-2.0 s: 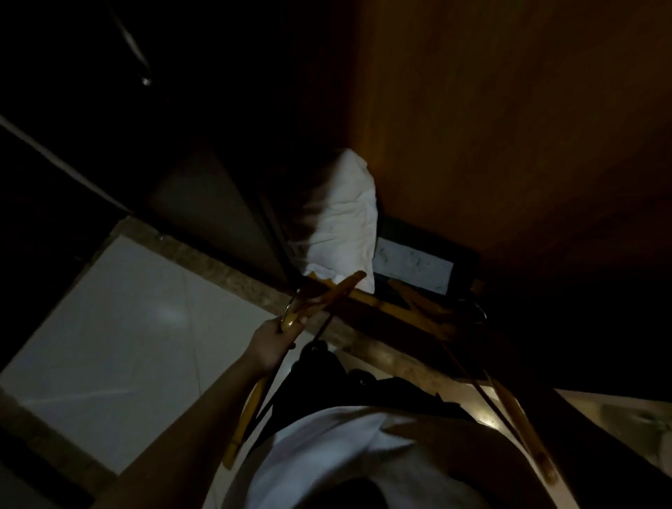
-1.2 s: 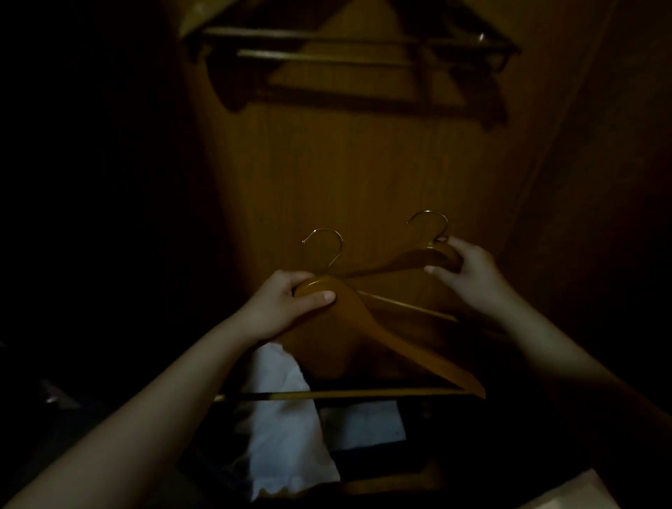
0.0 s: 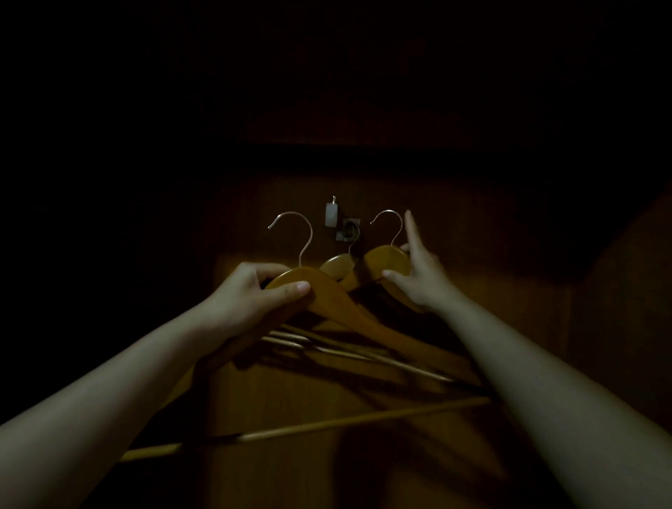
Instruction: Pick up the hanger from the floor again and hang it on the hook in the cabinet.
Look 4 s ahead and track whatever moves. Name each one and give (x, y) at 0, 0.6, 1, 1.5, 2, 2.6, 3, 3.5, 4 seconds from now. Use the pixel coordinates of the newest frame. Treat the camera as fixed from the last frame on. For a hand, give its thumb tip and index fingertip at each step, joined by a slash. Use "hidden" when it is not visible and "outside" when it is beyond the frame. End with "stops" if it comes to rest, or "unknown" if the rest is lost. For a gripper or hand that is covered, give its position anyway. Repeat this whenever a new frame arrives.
glossy brown wooden hanger: (386, 269) (378, 255) (382, 258) (416, 263) (399, 258) (339, 260) (336, 256) (338, 266) (329, 260)
glossy brown wooden hanger: (307, 294) (281, 286) (292, 282) (297, 286) (311, 279) (298, 284) (303, 291) (302, 301) (337, 304)
left hand: (308, 282)/(318, 283) (284, 276)/(294, 280) (294, 271)/(303, 278) (299, 275)/(309, 280) (311, 269)/(321, 277) (298, 274)/(308, 279) (300, 282)/(309, 289) (300, 292)/(307, 300) (339, 292)/(348, 298)
right hand: (382, 271)/(407, 209) (377, 257)/(393, 211) (381, 262)/(398, 213) (415, 264)/(433, 213) (397, 262)/(420, 217) (340, 266)/(349, 235) (339, 262)/(360, 225) (342, 273)/(358, 243) (342, 311)/(350, 262)

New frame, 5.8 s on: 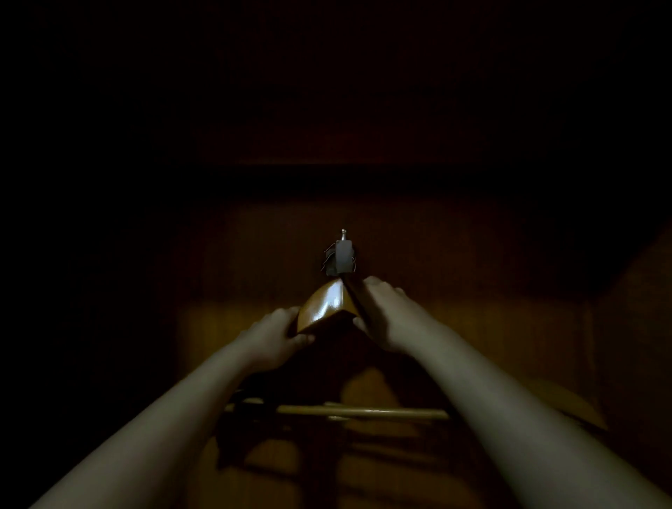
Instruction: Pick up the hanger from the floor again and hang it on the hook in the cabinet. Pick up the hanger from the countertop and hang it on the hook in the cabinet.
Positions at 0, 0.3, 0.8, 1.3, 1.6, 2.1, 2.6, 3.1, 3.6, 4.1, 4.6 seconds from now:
glossy brown wooden hanger: (336, 304) (340, 312) (340, 316) (339, 327) (339, 327) hidden hidden hidden hidden hidden hidden
left hand: (311, 335)/(310, 315) (310, 348)/(307, 301) (311, 345)/(301, 315) outside/(366, 485) outside unknown
right hand: (354, 315)/(350, 284) (352, 333)/(360, 279) (357, 331)/(365, 274) outside/(393, 475) outside unknown

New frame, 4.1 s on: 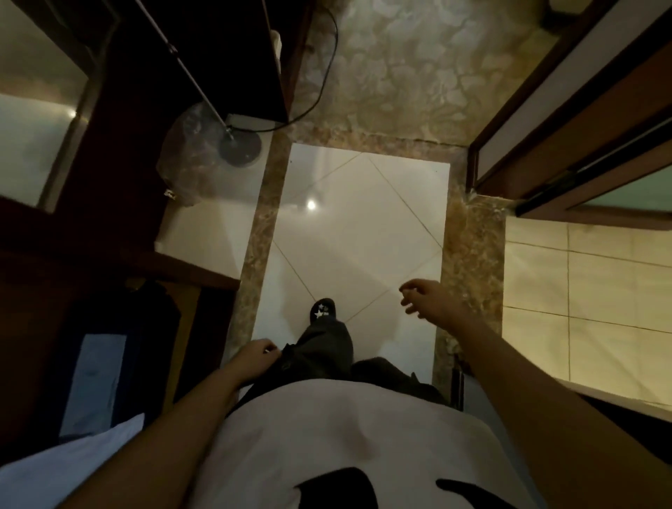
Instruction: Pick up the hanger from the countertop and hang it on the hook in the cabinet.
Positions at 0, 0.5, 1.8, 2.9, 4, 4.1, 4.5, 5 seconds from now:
left hand: (279, 349)/(279, 356) (328, 169)/(331, 178) outside outside outside outside outside outside
right hand: (406, 290)/(400, 290) (436, 259)/(429, 266) outside/(440, 5) outside outside outside outside outside

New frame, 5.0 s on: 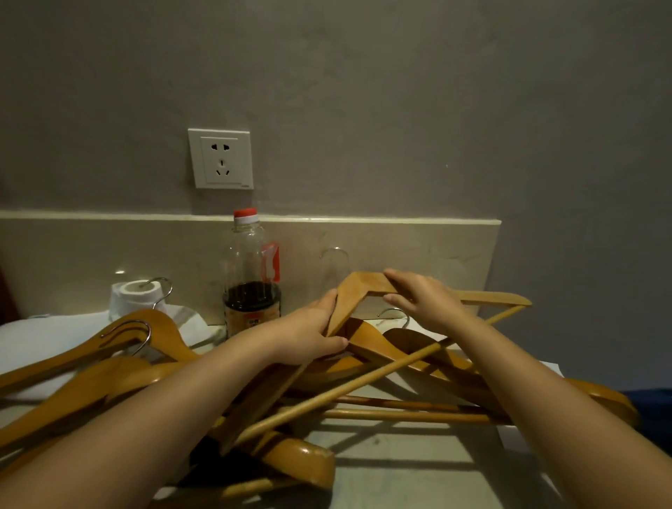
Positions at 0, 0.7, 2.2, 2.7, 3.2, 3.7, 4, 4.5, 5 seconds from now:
pale slim wooden hanger: (359, 292) (320, 273) (238, 259) (208, 226) (128, 236) hidden hidden hidden hidden
thick orange wooden hanger: (363, 338) (363, 338) (350, 342) (354, 310) (358, 323) outside hidden hidden hidden
left hand: (354, 340)/(350, 284) (323, 306)/(322, 261) (236, 275)/(242, 279) (207, 248)/(211, 259) (108, 284)/(116, 281) unknown
right hand: (384, 294)/(380, 267) (360, 285)/(362, 226) (347, 353)/(352, 327) (354, 323)/(355, 296) (336, 345)/(351, 343) outside unknown

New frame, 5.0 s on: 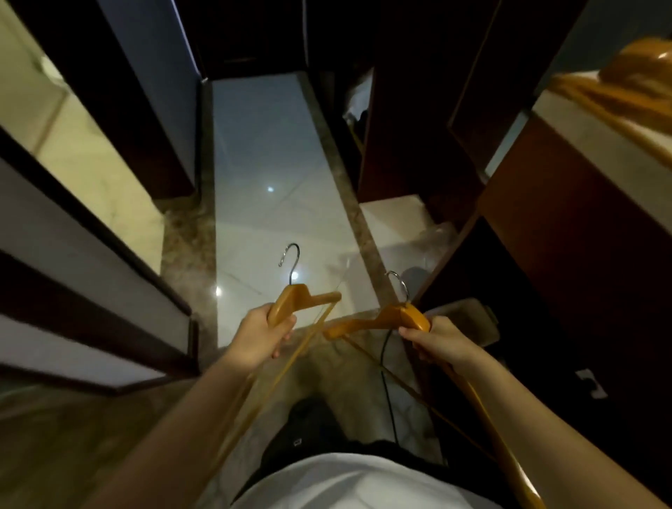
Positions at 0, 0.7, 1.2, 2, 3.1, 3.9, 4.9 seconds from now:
pale slim wooden hanger: (292, 302) (212, 398) (245, 252) (253, 197) (231, 110) (242, 45) outside
thick orange wooden hanger: (405, 323) (352, 299) (381, 270) (338, 143) (315, 80) (318, 62) (359, 7)
left hand: (293, 315)/(291, 325) (217, 399)/(215, 402) (248, 256)/(250, 259) (254, 204)/(257, 200) (231, 109)/(232, 114) (242, 46)/(244, 48) outside
right hand: (398, 331)/(407, 339) (339, 306)/(342, 296) (374, 283)/(379, 281) (328, 141)/(331, 144) (306, 78)/(311, 83) (312, 65)/(320, 72) (358, 11)/(364, 13)

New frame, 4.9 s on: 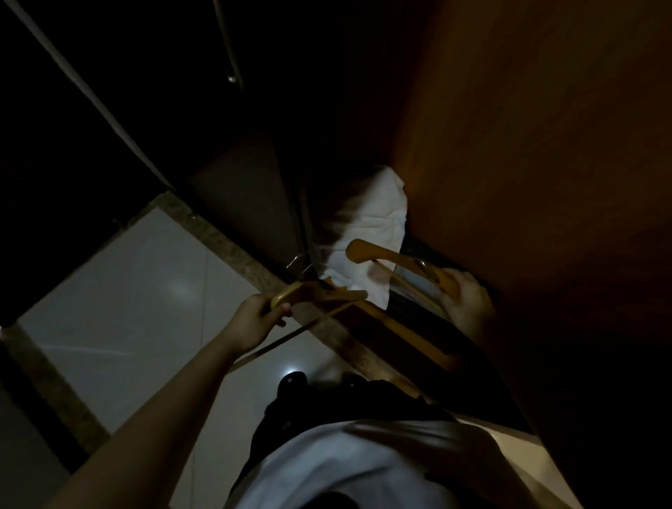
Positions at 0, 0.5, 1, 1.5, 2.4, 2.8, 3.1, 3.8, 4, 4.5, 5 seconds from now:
pale slim wooden hanger: (294, 298) (339, 187) outside hidden hidden hidden hidden hidden hidden hidden hidden
thick orange wooden hanger: (443, 285) (499, 204) hidden hidden hidden hidden hidden hidden hidden hidden hidden
left hand: (287, 301)/(294, 303) (322, 186)/(326, 191) outside unknown
right hand: (439, 290)/(440, 271) (499, 211)/(523, 196) outside unknown

